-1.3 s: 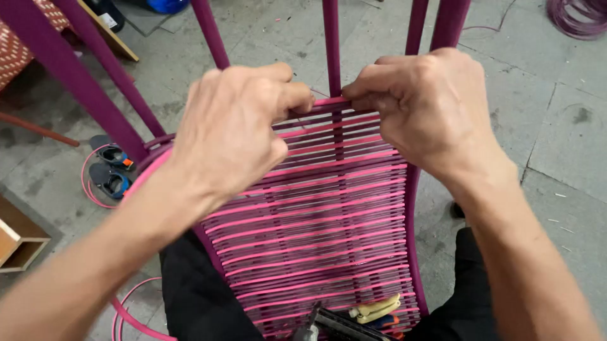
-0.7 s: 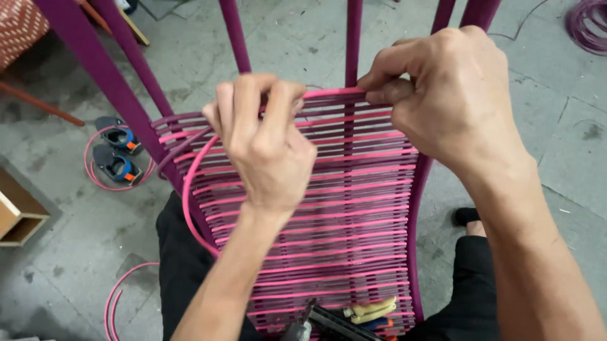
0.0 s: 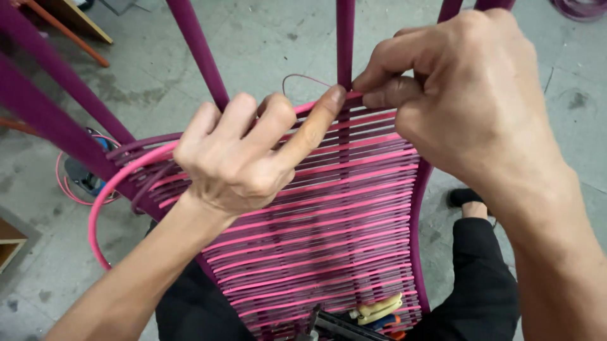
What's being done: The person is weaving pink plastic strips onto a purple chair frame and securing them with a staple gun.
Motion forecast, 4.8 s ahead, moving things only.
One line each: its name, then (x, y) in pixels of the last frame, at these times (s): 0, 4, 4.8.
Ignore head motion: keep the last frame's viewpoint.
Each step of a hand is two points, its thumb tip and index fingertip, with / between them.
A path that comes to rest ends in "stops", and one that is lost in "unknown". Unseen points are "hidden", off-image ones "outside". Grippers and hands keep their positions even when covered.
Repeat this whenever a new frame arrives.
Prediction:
pink plastic strip: (302, 109) (156, 164) (182, 165)
purple plastic strip: (152, 180) (132, 207) (212, 153)
left hand: (298, 113)/(336, 85) (277, 132)/(261, 131) (179, 172)/(162, 169)

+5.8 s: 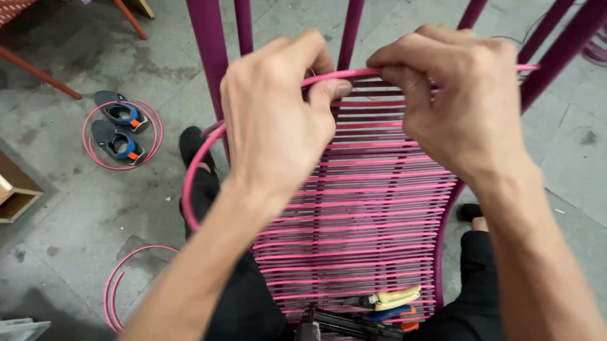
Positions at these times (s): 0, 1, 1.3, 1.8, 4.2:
pink plastic strip: (311, 81) (202, 67) (191, 79) (191, 84) (142, 99)
purple plastic strip: (213, 128) hidden hidden hidden (101, 101)
left hand: (341, 82)/(319, 73) (301, 91)/(321, 72) (311, 75)/(301, 89) (309, 68)/(298, 84) (259, 72)/(244, 91)
right hand: (399, 64)/(381, 60) (396, 63)/(367, 66) (390, 64)/(367, 71) (386, 77)/(367, 77) unknown

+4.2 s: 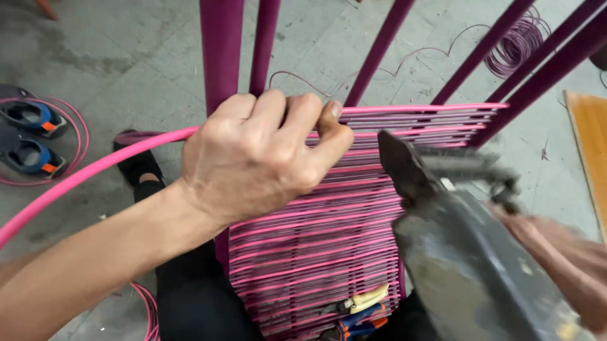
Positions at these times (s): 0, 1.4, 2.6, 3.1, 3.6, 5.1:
pink plastic strip: (190, 133) (206, 133) (238, 161) (207, 201) (194, 195) (224, 143)
purple plastic strip: (142, 136) (165, 126) (260, 158) (233, 191) (215, 193) (172, 149)
grey staple gun: hidden (445, 226) hidden hidden (306, 336) hidden
left hand: (325, 108)/(304, 126) (332, 114)/(311, 128) (202, 185)/(217, 177) (174, 233)/(190, 205) (153, 237)/(154, 229) (196, 164)/(187, 126)

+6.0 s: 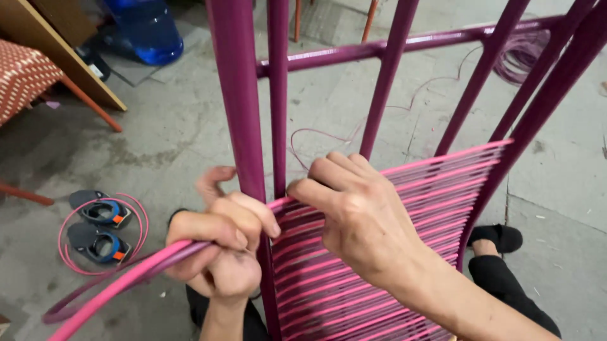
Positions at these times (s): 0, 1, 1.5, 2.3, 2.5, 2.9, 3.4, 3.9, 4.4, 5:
pink plastic strip: (190, 246) (230, 266) (236, 239) (256, 245) (253, 240) (258, 240) (245, 247) (234, 256) (236, 250) (236, 249)
purple plastic strip: (152, 272) (224, 311) (204, 290) outside outside outside outside outside outside outside
left hand: (224, 230)/(227, 232) (252, 236)/(253, 232) (239, 248)/(231, 237) (270, 214)/(229, 199) (261, 215)/(221, 196) (268, 212)/(229, 187) (256, 214)/(212, 189) (246, 214)/(207, 194) stops

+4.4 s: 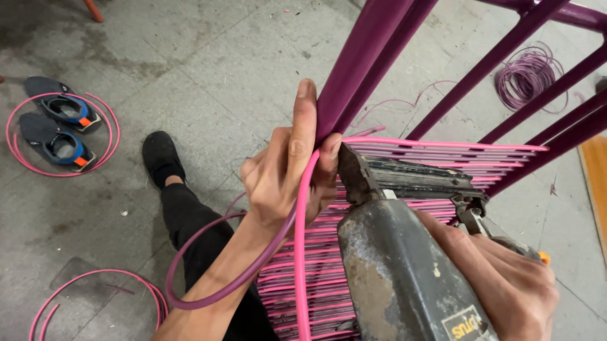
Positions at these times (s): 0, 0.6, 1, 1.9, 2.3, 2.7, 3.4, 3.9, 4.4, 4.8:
pink plastic strip: (309, 169) (310, 167) (303, 162) (332, 250) (302, 280) (259, 327) outside outside outside outside
purple plastic strip: (232, 284) (235, 281) (234, 270) (279, 297) (262, 296) outside outside outside outside outside
grey staple gun: hidden hidden (494, 294) outside outside stops
yellow-handled cutters: (381, 326) (381, 326) (381, 326) (381, 326) (381, 326) (371, 324) (414, 302) (399, 300) outside outside
left hand: (333, 131)/(302, 94) (332, 132)/(301, 99) (321, 126)/(293, 93) (360, 219)/(341, 179) (337, 259)/(324, 198) (300, 307)/(300, 247) outside/(243, 307) outside/(248, 306) outside/(287, 311) (69, 327)/(119, 303)
right hand: (421, 261)/(425, 204) (418, 273)/(421, 204) (399, 283)/(405, 224) unknown

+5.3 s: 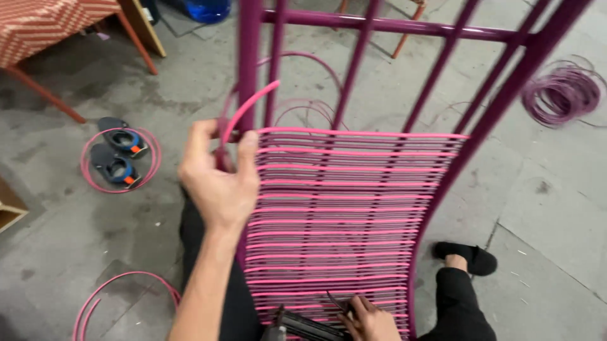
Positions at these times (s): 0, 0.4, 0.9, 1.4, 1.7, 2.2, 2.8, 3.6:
pink plastic strip: (237, 116) (239, 122) (230, 217) (278, 275) (287, 280) (253, 278) (287, 282) (322, 261)
purple plastic strip: (222, 133) (220, 120) (233, 177) (240, 214) (249, 224) (221, 233) (221, 230) (281, 242)
yellow-handled cutters: (349, 311) (348, 319) (384, 335) stops
left hand: (249, 132)/(230, 135) (242, 137)/(226, 132) (207, 189)/(249, 191) (269, 256)/(296, 275) (265, 254)/(295, 272) (262, 267)/(278, 273) (261, 278)/(284, 282) (332, 249)/(298, 242)
right hand: (342, 318)/(352, 306) (347, 318)/(350, 309) (358, 309)/(357, 294) outside outside (316, 314)/(308, 320) (327, 309)/(314, 321) (399, 280)/(388, 287)

